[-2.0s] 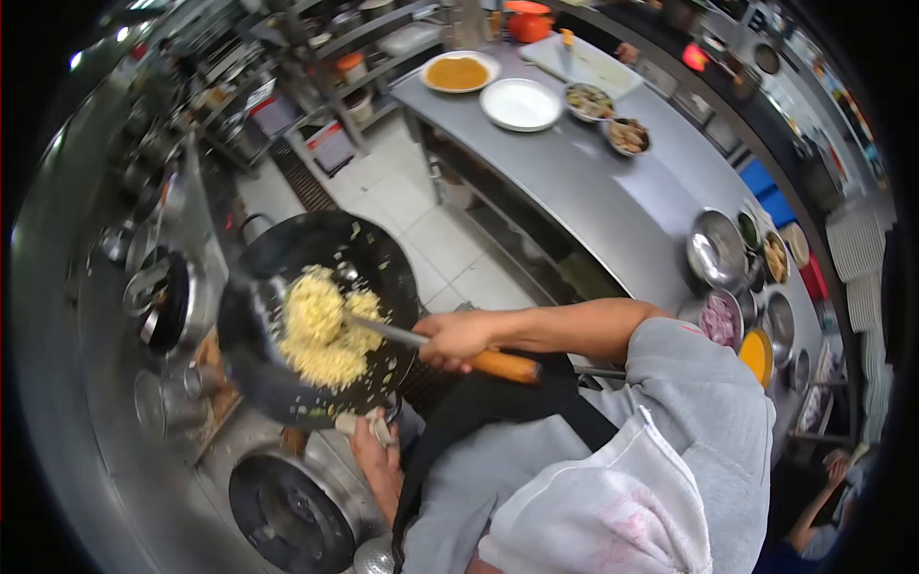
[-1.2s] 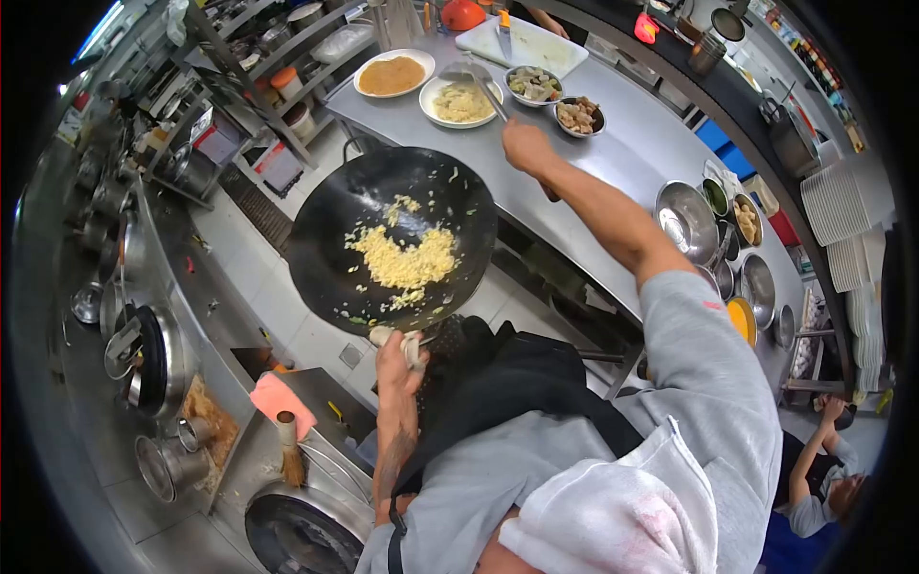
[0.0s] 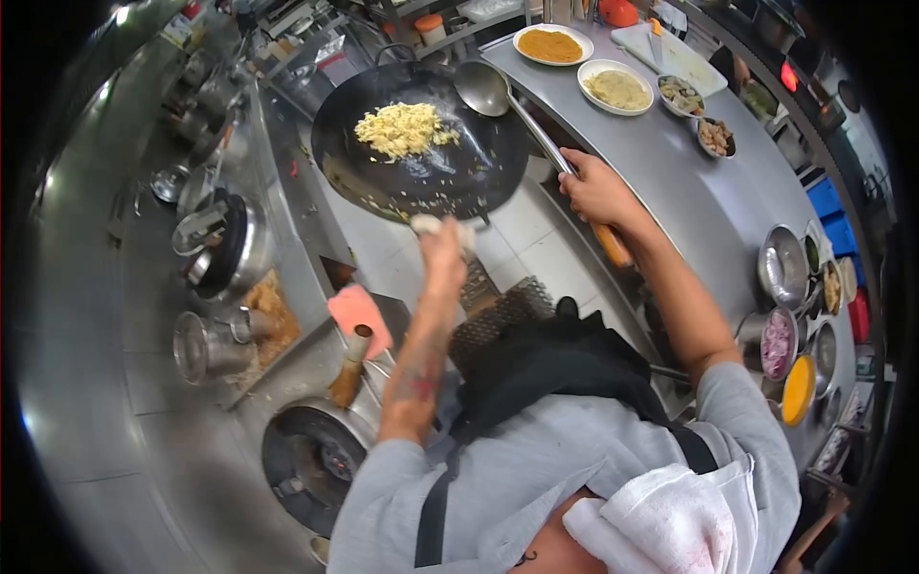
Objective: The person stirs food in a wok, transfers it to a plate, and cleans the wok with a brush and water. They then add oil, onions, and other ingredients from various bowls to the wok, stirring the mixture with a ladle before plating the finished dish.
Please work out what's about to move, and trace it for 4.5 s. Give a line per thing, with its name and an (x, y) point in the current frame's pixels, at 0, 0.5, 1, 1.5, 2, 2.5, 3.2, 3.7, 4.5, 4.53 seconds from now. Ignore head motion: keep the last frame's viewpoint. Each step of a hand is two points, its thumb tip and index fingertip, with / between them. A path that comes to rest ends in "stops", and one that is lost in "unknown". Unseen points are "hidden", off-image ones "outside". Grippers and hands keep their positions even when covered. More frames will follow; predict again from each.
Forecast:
black wok: (419, 143) (468, 242) (463, 233) (444, 121) (519, 27) (519, 15) (498, 1) outside (414, 180) (402, 198)
steel ladle with wooden handle: (543, 141) (570, 208) (627, 99) (564, 152) (601, 30) (597, 23) (591, 75) (602, 58) (538, 60) (523, 60)
beige rag: (442, 230) (449, 308) (445, 308) (452, 193) (532, 88) (523, 60) (493, 44) (512, 36) (472, 220) (473, 238)
yellow fried rice: (402, 129) (489, 179) (599, 79) stops
left hand: (451, 213)/(449, 216) (443, 282)/(456, 291) (446, 286)/(457, 294) (446, 170)/(459, 174) (539, 76)/(536, 76) (530, 51)/(531, 51) (499, 36)/(501, 37) (519, 28)/(519, 28) (457, 203)/(475, 201) (453, 221)/(471, 218)
right hand: (563, 173)/(562, 155) (598, 209)/(602, 212) (634, 154)/(640, 125) (597, 218)/(599, 183) (620, 74)/(618, 56) (627, 76)/(623, 55) (623, 120)/(620, 97) (640, 109)/(635, 88) (591, 100)/(560, 93) (578, 96)/(544, 91)

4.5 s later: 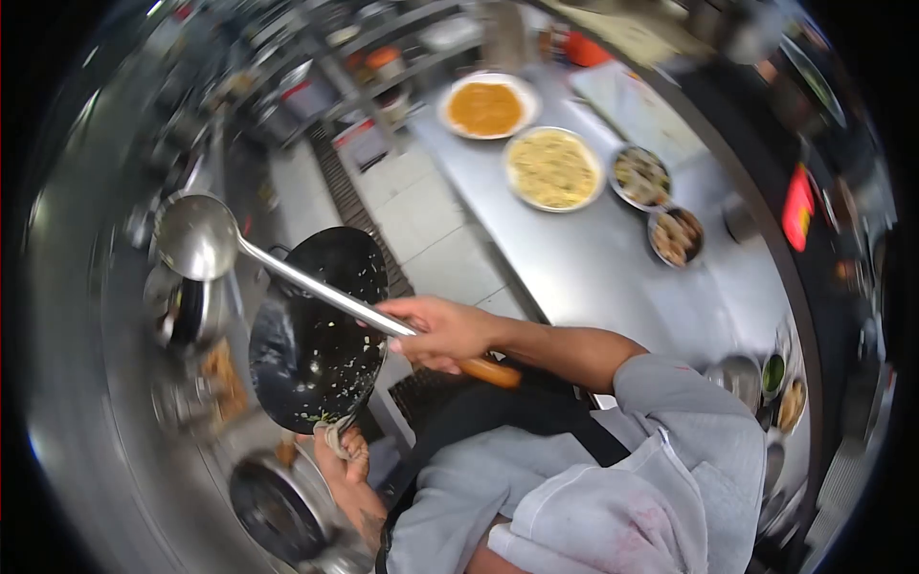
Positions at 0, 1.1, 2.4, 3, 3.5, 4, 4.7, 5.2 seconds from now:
black wok: (319, 330) (257, 502) stops
steel ladle with wooden handle: (330, 294) (236, 554) outside outside outside (190, 504) (221, 539) outside
beige rag: (336, 433) (303, 522) (393, 572) (397, 568) outside (344, 526) (349, 549) outside
left hand: (321, 415)/(335, 415) (288, 524)/(291, 513) outside/(385, 568) (396, 573)/(390, 566) outside (340, 530)/(332, 520) (344, 553)/(337, 542) outside
right hand: (393, 347)/(366, 325) (246, 541)/(245, 539) outside outside outside (187, 488)/(186, 487) (228, 515)/(229, 512) outside

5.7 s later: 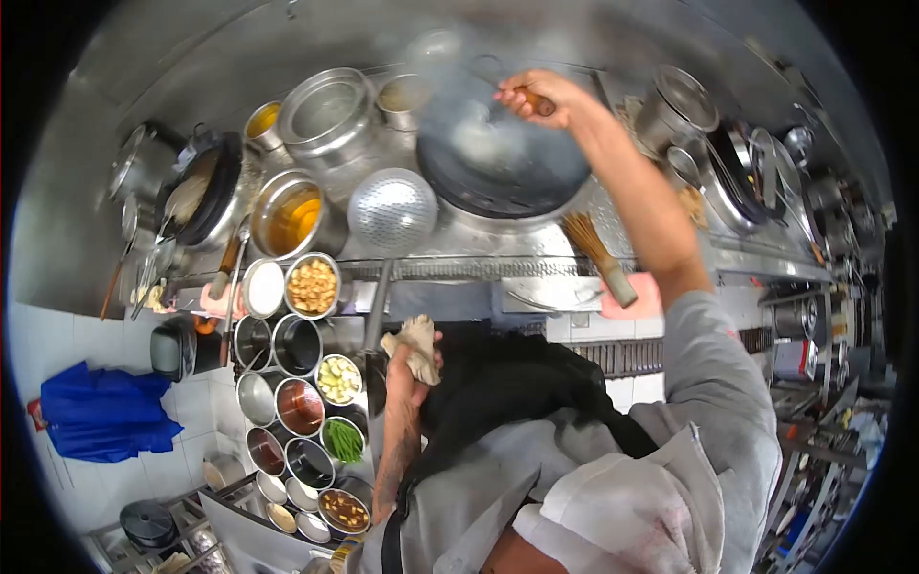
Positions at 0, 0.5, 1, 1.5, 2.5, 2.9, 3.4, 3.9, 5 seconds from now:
black wok: (503, 143) (503, 143) (503, 143) (503, 143) (502, 138) (503, 139) (516, 153) (506, 153) (521, 140)
steel ladle with wooden handle: (485, 80) (651, 162) (634, 276) stops
beige rag: (415, 346) (518, 331) (513, 322) (489, 310) (501, 194) (502, 198) (521, 214) (460, 219) (472, 191)
bamboo wok brush: (600, 260) (600, 260) (604, 258) (663, 204) (482, 153) (514, 112) (600, 181) (674, 230) (526, 253)
left hand: (410, 340)/(425, 322) (519, 324)/(530, 309) (516, 317)/(528, 307) (489, 304)/(506, 293) (511, 184)/(514, 189) (512, 188)/(516, 192) (529, 195)/(533, 200) (478, 196)/(482, 207) (490, 206)/(469, 186)
right hand: (501, 80)/(500, 88) (661, 255)/(663, 242) (637, 292)/(640, 277) (675, 229)/(672, 202) (507, 142)/(505, 137) (527, 126)/(525, 121) (634, 233)/(642, 190) (691, 280)/(702, 250) (573, 288)/(573, 263)

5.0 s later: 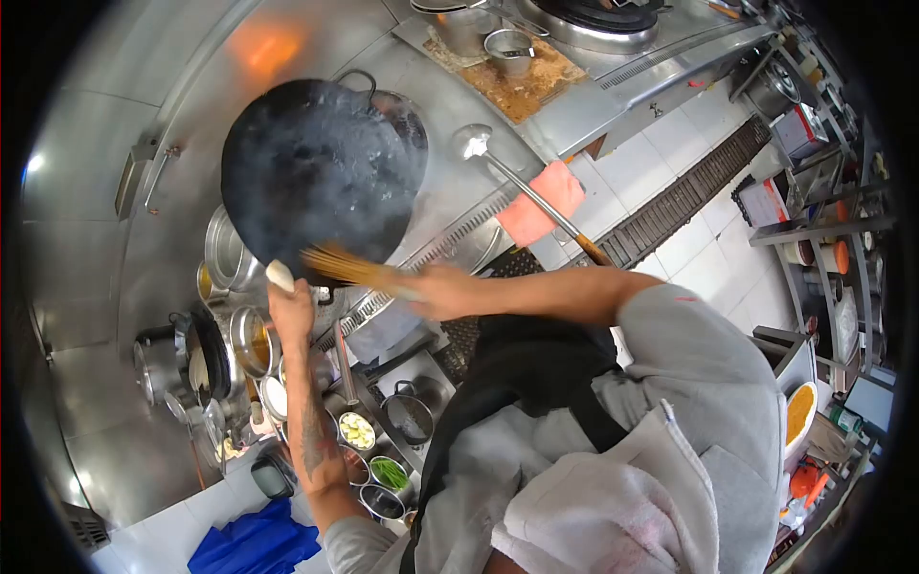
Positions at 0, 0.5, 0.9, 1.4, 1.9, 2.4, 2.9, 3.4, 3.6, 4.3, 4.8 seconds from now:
black wok: (322, 181) (328, 176) (332, 173) (336, 170) (337, 171) (341, 170) stops
steel ladle with wooden handle: (527, 192) (527, 192) (527, 192) (527, 192) (527, 192) (527, 192) (527, 192) (527, 192) (497, 176) (300, 231) (252, 374)
beige rag: (283, 277) (312, 257) (333, 244) (356, 230) (356, 230) (356, 230) (358, 244) (377, 317) (378, 319) stops
bamboo wok brush: (366, 274) (359, 225) (355, 193) (352, 160) (336, 107) (323, 94) (343, 58) (485, 191) (496, 196) stops

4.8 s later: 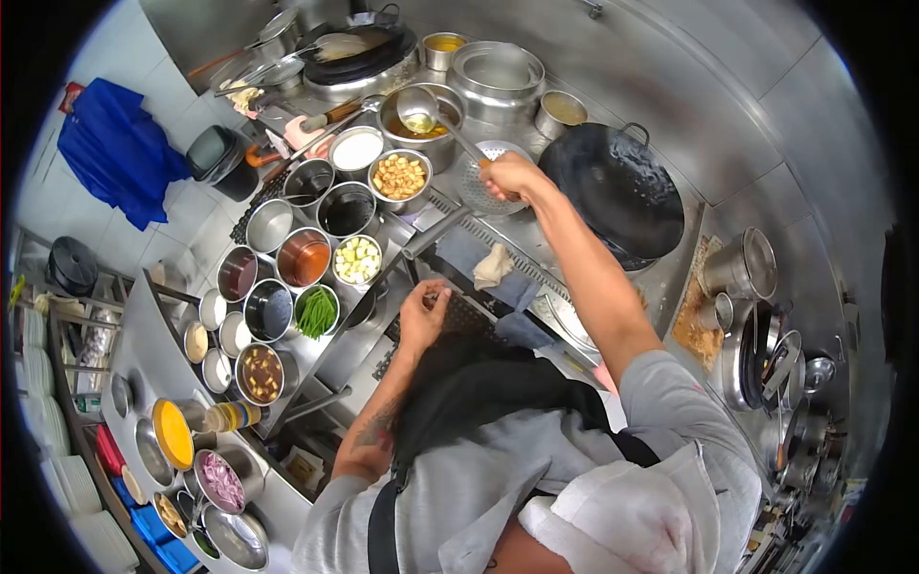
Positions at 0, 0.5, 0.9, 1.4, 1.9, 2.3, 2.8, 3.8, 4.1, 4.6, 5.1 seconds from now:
steel ladle with wooden handle: (459, 139) (649, 213) (654, 242) (621, 264) (621, 264) (650, 246) (706, 297) (615, 105) (577, 97) (718, 188) (709, 265)
handful of sliced red onion: hidden hidden hidden hidden hidden (231, 389) (590, 202) (601, 190) stops
left hand: (449, 290)/(444, 282) (514, 311)/(508, 302) (547, 355)/(540, 343) (205, 442)/(207, 444) (208, 482)/(199, 475) (250, 413)/(236, 378) (622, 194)/(622, 197) (460, 356)/(453, 358) (413, 357)/(403, 357) (467, 334)/(458, 324) (497, 392)/(484, 380)
right hand: (487, 176)/(487, 181) (628, 282)/(631, 275) (650, 308)/(651, 297) (528, 291)/(539, 265) (447, 306)/(454, 281) (645, 297)/(663, 282) (701, 374)/(707, 354) (628, 145)/(627, 129) (578, 98)/(568, 94) (699, 230)/(699, 233) (680, 329)/(680, 325)

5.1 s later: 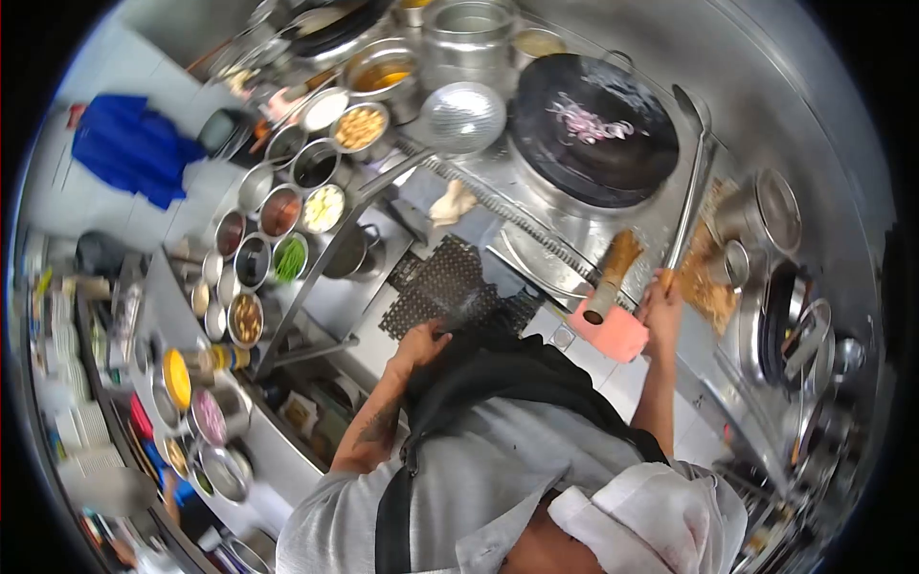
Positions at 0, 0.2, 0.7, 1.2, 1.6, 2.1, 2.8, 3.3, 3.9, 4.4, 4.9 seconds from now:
steel ladle with wooden handle: (691, 194) (640, 168) (566, 199) (636, 168) (614, 202) (667, 229) (579, 191) (416, 167) (567, 177) (739, 277) (755, 330)
small steel bowl of meat pieces: (317, 563) (317, 563) (317, 563) (313, 547) (323, 392) (598, 123) (422, 171) (265, 569) (265, 569) hidden hidden
small steel bowl of chopped vegetables: outside outside outside outside outside outside outside outside (321, 472) (561, 101) (615, 90)
left hand: (449, 334)/(441, 322) (413, 365)/(403, 355) (325, 547)/(326, 544) (322, 538)/(321, 530) (332, 415)/(334, 402) (581, 110)/(561, 105) (427, 189)/(427, 193) (316, 552)/(318, 541) (342, 484)/(337, 480) (513, 108)/(513, 115) (612, 58)/(605, 53)
right hand: (657, 272)/(659, 268) (643, 212)/(636, 211) (605, 218)/(609, 229) (630, 193)/(634, 200) (638, 260)/(639, 241) (663, 289)/(661, 264) (600, 194)/(582, 195) (362, 164)/(369, 185) (582, 138)/(570, 141) (692, 342)/(690, 345) (682, 390)/(685, 392)

